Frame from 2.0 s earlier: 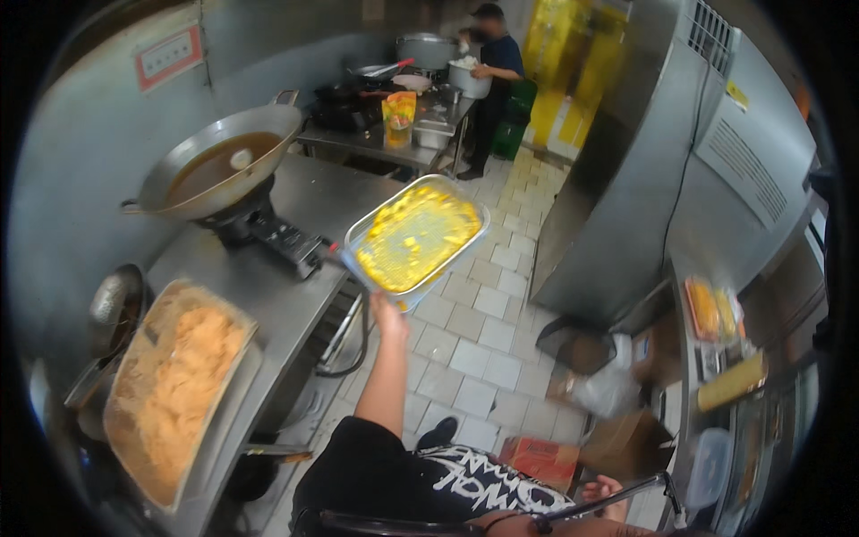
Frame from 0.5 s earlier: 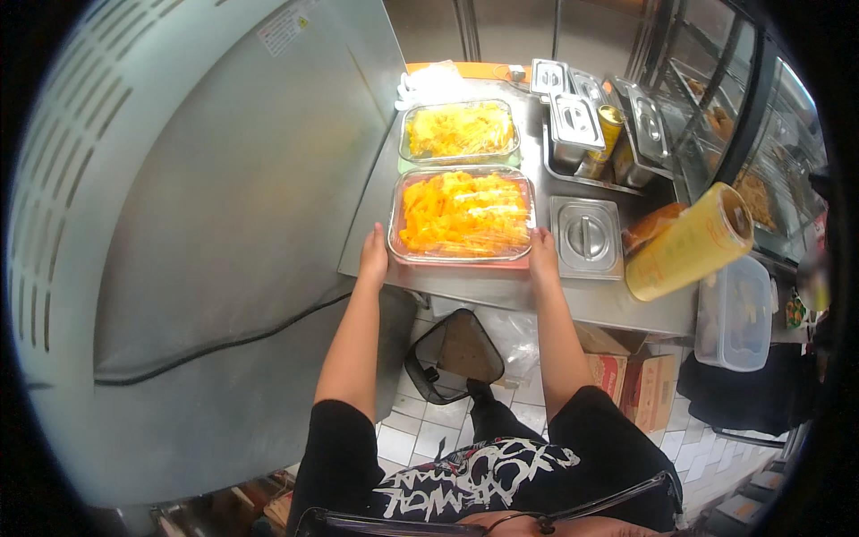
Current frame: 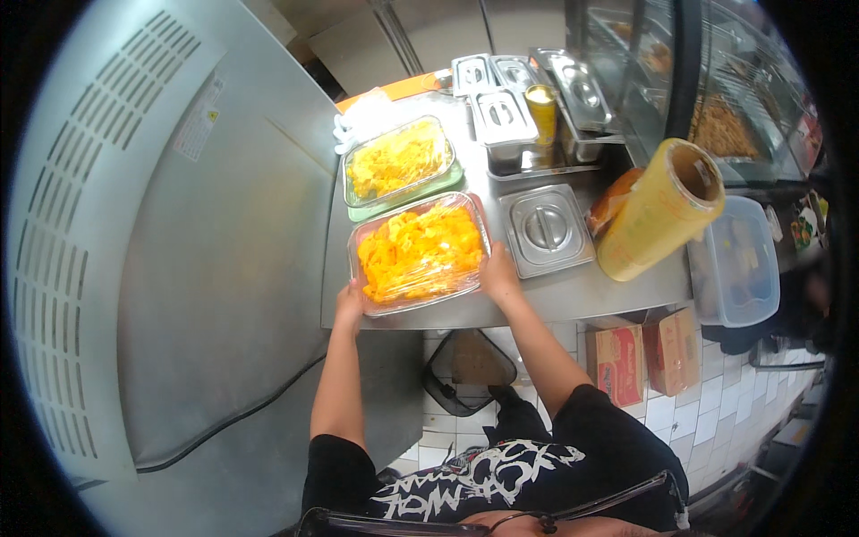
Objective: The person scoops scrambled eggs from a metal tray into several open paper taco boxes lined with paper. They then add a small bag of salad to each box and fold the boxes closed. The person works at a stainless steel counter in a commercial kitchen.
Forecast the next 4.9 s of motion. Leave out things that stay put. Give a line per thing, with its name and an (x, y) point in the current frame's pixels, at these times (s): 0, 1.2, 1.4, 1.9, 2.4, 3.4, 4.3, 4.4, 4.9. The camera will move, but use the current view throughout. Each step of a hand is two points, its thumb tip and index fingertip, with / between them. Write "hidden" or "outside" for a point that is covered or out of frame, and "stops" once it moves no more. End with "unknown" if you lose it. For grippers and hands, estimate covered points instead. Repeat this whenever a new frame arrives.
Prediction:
full metal tray of scrambled eggs: (420, 252) (671, 456) (728, 472) hidden hidden hidden hidden hidden hidden
clear plastic wrap: (420, 252) (673, 458) (725, 467) hidden hidden hidden hidden hidden hidden
left hand: (354, 279)/(365, 282) (649, 444)/(651, 425) (711, 449)/(713, 430) unknown
right hand: (482, 258)/(492, 251) (667, 503)/(675, 498) (712, 506)/(716, 503) unknown

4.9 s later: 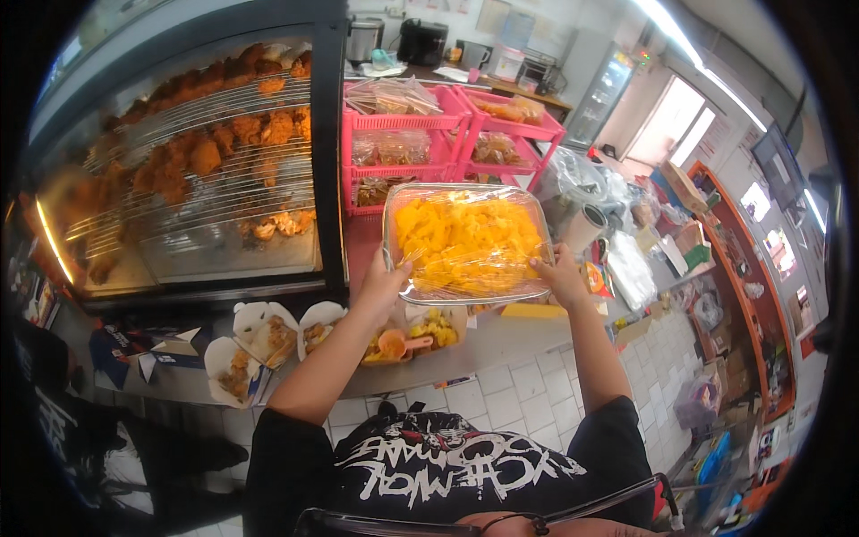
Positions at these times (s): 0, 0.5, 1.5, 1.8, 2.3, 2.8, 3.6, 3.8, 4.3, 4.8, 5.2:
full metal tray of scrambled eggs: (467, 243) (424, 232) (416, 248) (414, 244) (414, 247) (413, 246) (411, 247) (407, 250) (409, 249) (405, 249) (402, 248)
clear plastic wrap: (467, 243) (424, 232) (416, 250) (415, 246) (414, 247) (413, 247) (411, 248) (407, 251) (409, 249) (405, 250) (402, 249)
left hand: (409, 262)/(399, 241) (379, 255)/(365, 239) (371, 269)/(362, 261) (364, 255)/(354, 242) (455, 280)/(471, 268) (444, 288)/(444, 285) (421, 288)/(416, 298) (411, 289)/(411, 291) (405, 284)/(402, 285) (402, 283)/(404, 292) (411, 282)/(415, 289)
right hand: (529, 258)/(543, 251) (469, 236)/(480, 229) (462, 255)/(470, 249) (465, 258)/(468, 255) (469, 213)/(472, 211) (540, 236)/(539, 230) (470, 276)/(466, 274) (470, 276)/(466, 272) (470, 269)/(476, 266) (462, 274)/(460, 265) (470, 264)/(470, 258)

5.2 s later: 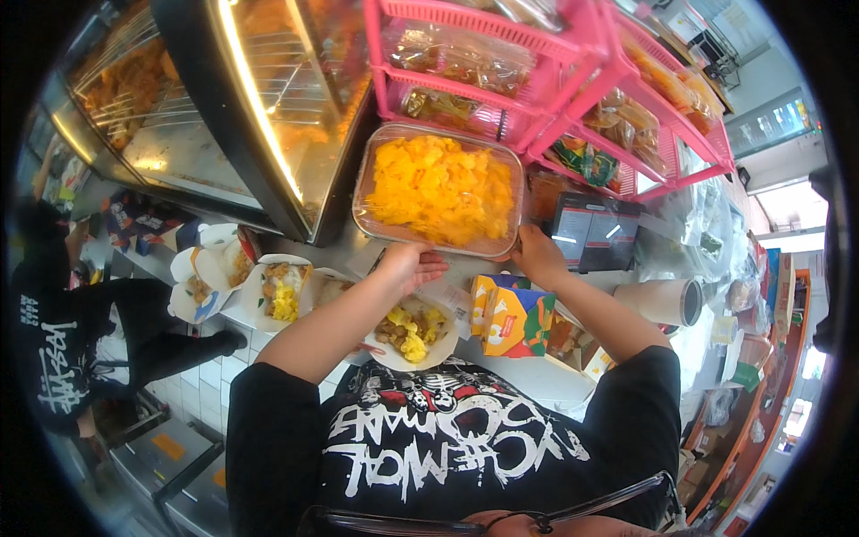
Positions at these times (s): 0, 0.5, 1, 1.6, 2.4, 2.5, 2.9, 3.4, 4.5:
clear plastic wrap: (439, 191) (434, 190) (433, 193) (434, 191) (429, 181) (427, 171) (424, 162) (384, 129) (378, 194)
left hand: (427, 240)/(431, 248) (418, 236)/(420, 243) (410, 230)/(414, 237) (499, 258)/(495, 244) (475, 203)/(474, 202) (471, 180)/(472, 178) (499, 179)/(508, 175) (400, 107)/(395, 100) (382, 294)/(362, 252)
right hand: (515, 251)/(521, 241) (521, 239)/(517, 232) (507, 251)/(502, 252) (509, 263)/(514, 238) (487, 256)/(499, 227) (488, 254)/(498, 227) (484, 250)/(494, 231) (483, 251)/(495, 233) (493, 242)/(505, 230)

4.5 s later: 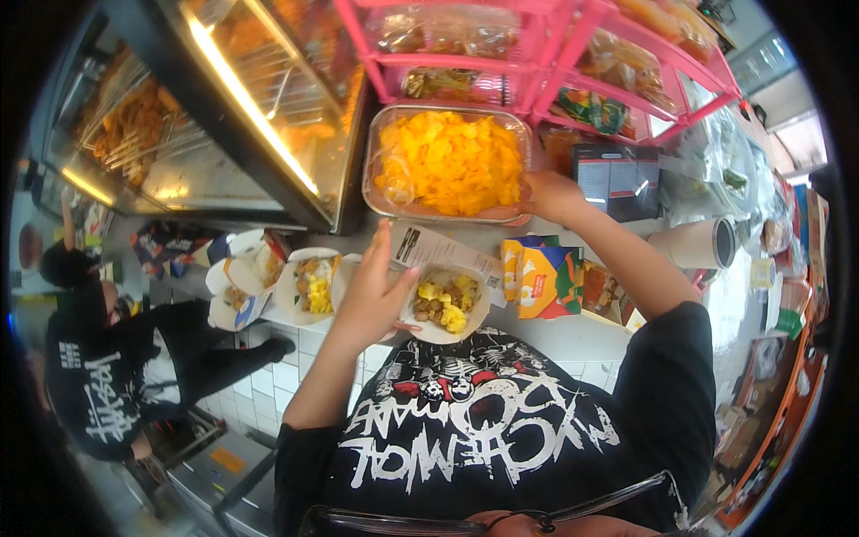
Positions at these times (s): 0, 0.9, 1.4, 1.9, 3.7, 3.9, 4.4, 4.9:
small pink plastic scoop: (401, 326) (342, 315) (447, 182) (431, 201) (433, 181) (421, 178) (427, 203) (437, 192)
left hand: (409, 270)/(385, 233) (355, 339)/(359, 343) (399, 295)/(395, 275) (413, 246)/(412, 223) (343, 363)/(346, 364) (379, 290)/(382, 283) (396, 245)/(397, 218) (397, 245)/(396, 228)
right hand: (515, 205)/(525, 192) (406, 321)/(393, 306) (483, 194)/(487, 192) (466, 204)/(475, 202) (476, 187)/(471, 176) (466, 195)/(465, 190) (458, 211)/(467, 208) (470, 185)/(470, 193)

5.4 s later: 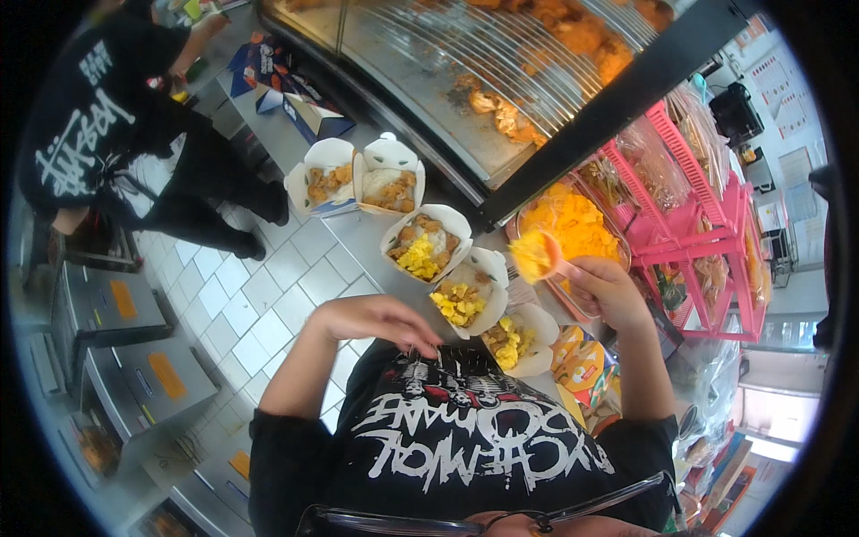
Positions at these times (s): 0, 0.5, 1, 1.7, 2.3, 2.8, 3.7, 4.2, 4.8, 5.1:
small pink plastic scoop: (540, 254) (413, 182) (510, 228) (574, 257) (561, 261) (553, 261) (550, 240) (349, 182) (575, 241) (559, 260)
left hand: (416, 338)/(436, 339) (344, 372)/(340, 374) (281, 288)/(286, 293) (301, 203)/(300, 181) (300, 214)/(299, 188) (298, 214)/(301, 195) (310, 205)/(317, 195) (299, 194)/(319, 184) (283, 183)/(305, 171) (263, 274)/(268, 278)
right hand: (568, 266)/(553, 275) (437, 216)/(430, 201) (536, 256)/(531, 254) (576, 296)/(577, 296) (568, 299)/(568, 298) (556, 279)/(557, 281) (579, 254)/(563, 261) (369, 213)/(361, 199) (580, 271)/(578, 261) (569, 290)/(571, 283)

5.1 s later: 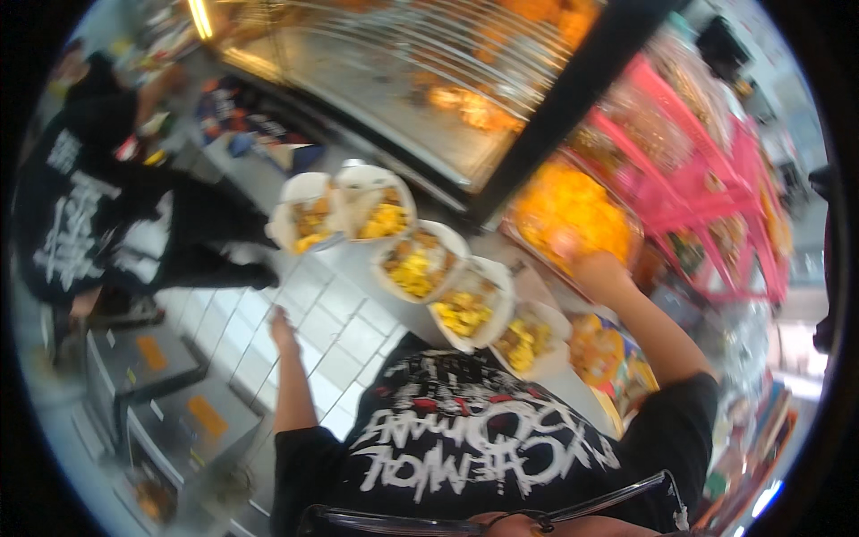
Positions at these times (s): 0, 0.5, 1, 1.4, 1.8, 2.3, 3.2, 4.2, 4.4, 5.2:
small pink plastic scoop: (565, 243) (592, 271) (548, 259) (457, 264) (594, 243) (558, 240) (492, 282) (348, 211) (430, 262) (553, 246)
left hand: (276, 309)/(283, 310) (359, 367)/(359, 368) (356, 346)/(356, 350) (356, 351)/(356, 357) (351, 345)/(349, 349) (352, 352)/(351, 351) (358, 348)/(357, 349) (326, 332)/(327, 333) (304, 296)/(303, 294) (347, 356)/(348, 353)
right hand: (580, 273)/(581, 265) (592, 260)/(588, 264) (568, 275)/(556, 278) (470, 298)/(466, 281) (600, 267)/(602, 265) (570, 268)/(574, 271) (517, 315)/(515, 302) (351, 247)/(340, 233) (450, 275)/(450, 262) (687, 111)/(695, 113)

